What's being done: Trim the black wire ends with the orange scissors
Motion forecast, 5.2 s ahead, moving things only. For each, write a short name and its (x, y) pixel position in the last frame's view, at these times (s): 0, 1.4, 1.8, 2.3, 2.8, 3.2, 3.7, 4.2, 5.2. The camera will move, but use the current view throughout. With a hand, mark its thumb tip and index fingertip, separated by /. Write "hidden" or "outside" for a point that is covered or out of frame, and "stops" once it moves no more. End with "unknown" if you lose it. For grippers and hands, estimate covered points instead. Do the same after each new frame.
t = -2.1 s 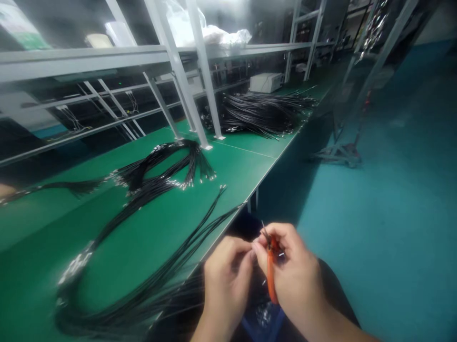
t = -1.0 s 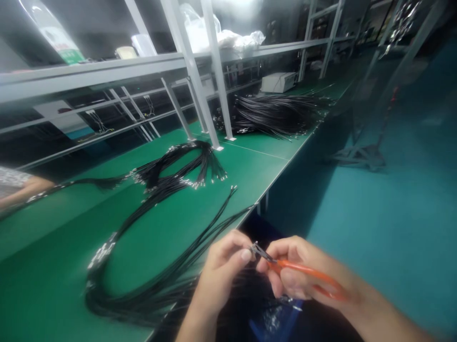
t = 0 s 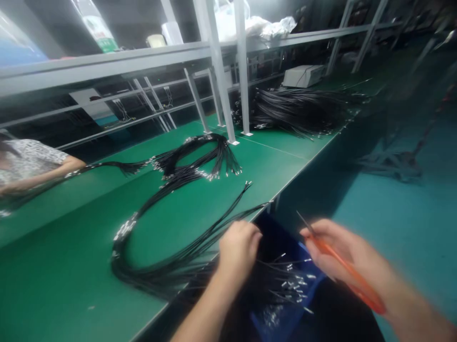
orange scissors: (334, 258) (333, 253) (323, 254) (314, 253) (308, 262) (308, 264) (306, 263) (306, 262) (302, 256)
black wire: hidden (296, 242) (290, 241) (285, 241) (280, 241) (281, 246) (279, 245) (274, 244) (275, 240)
left hand: (261, 238)/(264, 240) (295, 248)/(292, 255) (290, 248)/(290, 256) (285, 244)/(281, 251) (278, 236)/(277, 245) (282, 243)/(279, 248) (280, 242)/(279, 246) (273, 238)/(278, 242) (274, 246)/(284, 241)
right hand: (304, 251)/(299, 234) (306, 233)/(318, 224) (296, 232)/(309, 225) (290, 234)/(297, 228) (283, 238)/(293, 235) (282, 241)/(290, 233) (281, 241)/(288, 233) (282, 240)/(288, 234) (278, 237)/(286, 228)

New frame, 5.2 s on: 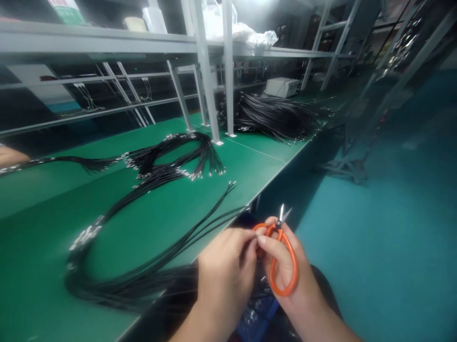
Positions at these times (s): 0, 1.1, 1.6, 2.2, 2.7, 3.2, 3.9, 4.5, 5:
orange scissors: (281, 251) (279, 243) (279, 248) (274, 255) (271, 258) (271, 257) (266, 254) (267, 276) (271, 274)
black wire: (256, 237) (252, 236) (251, 235) (250, 237) (247, 238) (249, 237) (248, 237) (241, 229) (249, 234)
left hand: (255, 244)/(265, 238) (255, 243)/(251, 250) (253, 244)/(247, 251) (255, 246)/(248, 252) (236, 238)/(241, 243) (246, 242)/(251, 243) (250, 244)/(250, 248) (241, 234)/(243, 234) (246, 240)/(249, 242)
right hand: (260, 234)/(267, 225) (256, 226)/(269, 217) (259, 232)/(269, 223) (256, 236)/(263, 230) (257, 240)/(261, 233) (256, 238)/(260, 234) (254, 243)/(256, 235) (247, 278)/(249, 266) (244, 260)/(254, 259)

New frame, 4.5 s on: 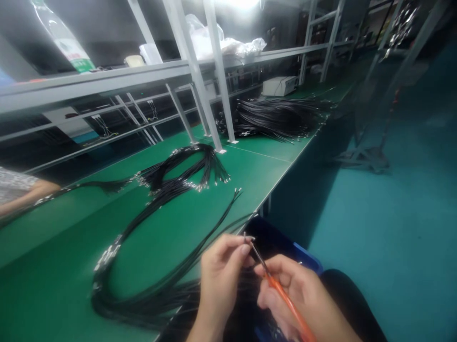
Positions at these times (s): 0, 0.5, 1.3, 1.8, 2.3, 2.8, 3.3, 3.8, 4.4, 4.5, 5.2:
orange scissors: (278, 289) (283, 286) (281, 288) (282, 286) (282, 291) (292, 260) (291, 264) (303, 276) (302, 278) (309, 287) (317, 251)
black wire: (248, 239) (256, 244) (252, 241) (255, 243) (255, 243) (266, 249) (267, 248) (259, 244) (261, 244) (260, 244) hidden
left hand: (248, 245)/(250, 245) (255, 250)/(258, 253) (251, 247)/(253, 248) (253, 250)/(256, 254) (253, 247)/(257, 249) (264, 255)/(266, 261) (264, 252)/(265, 261) (258, 250)/(255, 259) (259, 251)/(256, 258) (265, 254)/(264, 260) (245, 235)/(250, 231)
right hand: (258, 292)/(260, 279) (253, 272)/(264, 270) (260, 290)/(269, 282) (256, 276)/(266, 272) (262, 284)/(269, 276) (273, 245)/(283, 231) (271, 246)/(282, 234) (279, 284)/(280, 270) (276, 287)/(280, 270) (284, 297)/(285, 273) (287, 235)/(292, 224)

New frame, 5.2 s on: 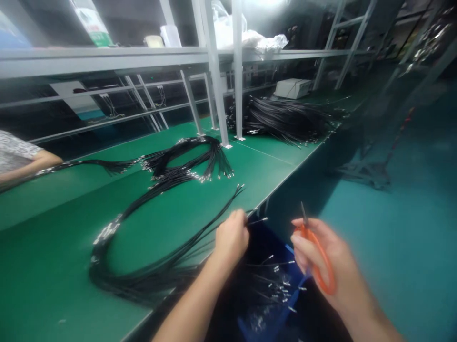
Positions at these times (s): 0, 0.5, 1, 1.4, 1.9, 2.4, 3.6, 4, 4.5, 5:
orange scissors: (316, 251) (294, 249) (293, 251) (293, 252) (274, 257) (276, 256) (273, 246) (281, 251) (271, 254) (267, 256)
black wire: (253, 222) (270, 245) (267, 244) (267, 246) (261, 245) (254, 245) (251, 243) (248, 238) (249, 241) (248, 242)
left hand: (243, 228)/(249, 225) (267, 249)/(265, 254) (265, 249)/(267, 254) (264, 251)/(269, 256) (261, 244)/(256, 247) (253, 237)/(253, 244) (254, 248)/(250, 254) (250, 247)/(245, 252) (251, 250)/(243, 255) (252, 251)/(244, 257)
right hand: (288, 232)/(293, 223) (276, 232)/(287, 225) (274, 236)/(285, 226) (275, 237)/(282, 228) (258, 240)/(267, 233) (260, 243)/(267, 234) (253, 231)/(266, 223) (263, 233)/(275, 227) (254, 235)/(262, 229) (253, 241)/(256, 237)

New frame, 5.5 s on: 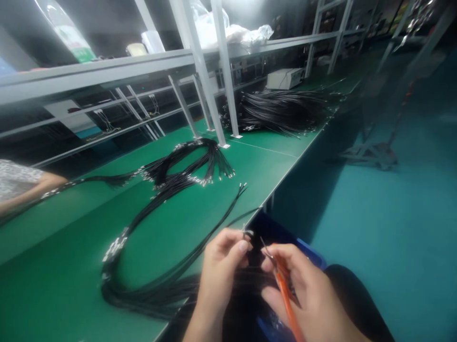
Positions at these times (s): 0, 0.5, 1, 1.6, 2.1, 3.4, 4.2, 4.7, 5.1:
orange scissors: (283, 289) (280, 283) (282, 284) (283, 286) (284, 285) (296, 280) (324, 266) (313, 253) (318, 248)
black wire: (247, 236) (253, 241) (255, 240) (255, 241) (256, 241) (263, 240) (249, 255) hidden hidden
black wire: (247, 214) (247, 214) (247, 214) (247, 214) (247, 214) (247, 214) (247, 214) (256, 215) (275, 231)
left hand: (250, 242)/(248, 245) (256, 247)/(253, 249) (258, 247)/(255, 249) (255, 246)/(255, 248) (256, 248)/(256, 250) (260, 246)/(260, 251) (248, 243)/(249, 245) (249, 221)/(244, 214) (265, 239)/(264, 243)
right hand: (264, 283)/(264, 257) (251, 267)/(260, 268) (248, 269)/(263, 267) (259, 286)/(268, 278) (258, 277)/(268, 272) (269, 277)/(278, 271) (293, 249)/(302, 237) (289, 236)/(297, 225) (291, 233)/(300, 221)

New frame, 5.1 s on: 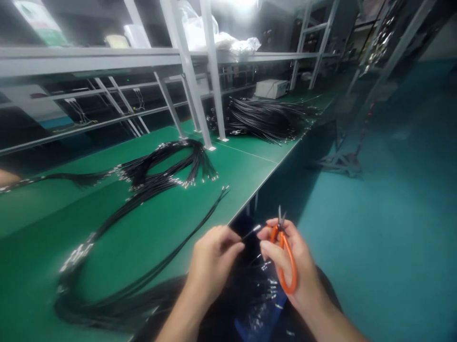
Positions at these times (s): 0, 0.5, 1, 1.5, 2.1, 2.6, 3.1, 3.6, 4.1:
orange scissors: (283, 251) (277, 257) (275, 261) (273, 258) (265, 267) (266, 260) (263, 258) (263, 254) (264, 255)
black wire: (248, 236) (249, 252) (248, 253) (247, 255) (239, 255) (237, 252) (235, 249) stops
left hand: (239, 243)/(238, 247) (248, 257)/(250, 262) (247, 259)/(248, 267) (248, 262)/(249, 268) (239, 251)/(241, 261) (234, 248)/(234, 254) (227, 254)/(234, 247) (237, 256)/(239, 263) (236, 256)/(233, 266)
right hand: (261, 237)/(271, 225) (253, 243)/(263, 229) (251, 243)/(260, 232) (251, 244)/(258, 234) (241, 252)/(249, 242) (244, 248)/(249, 240) (243, 244)/(248, 234) (241, 238)/(249, 228) (242, 240)/(251, 231)

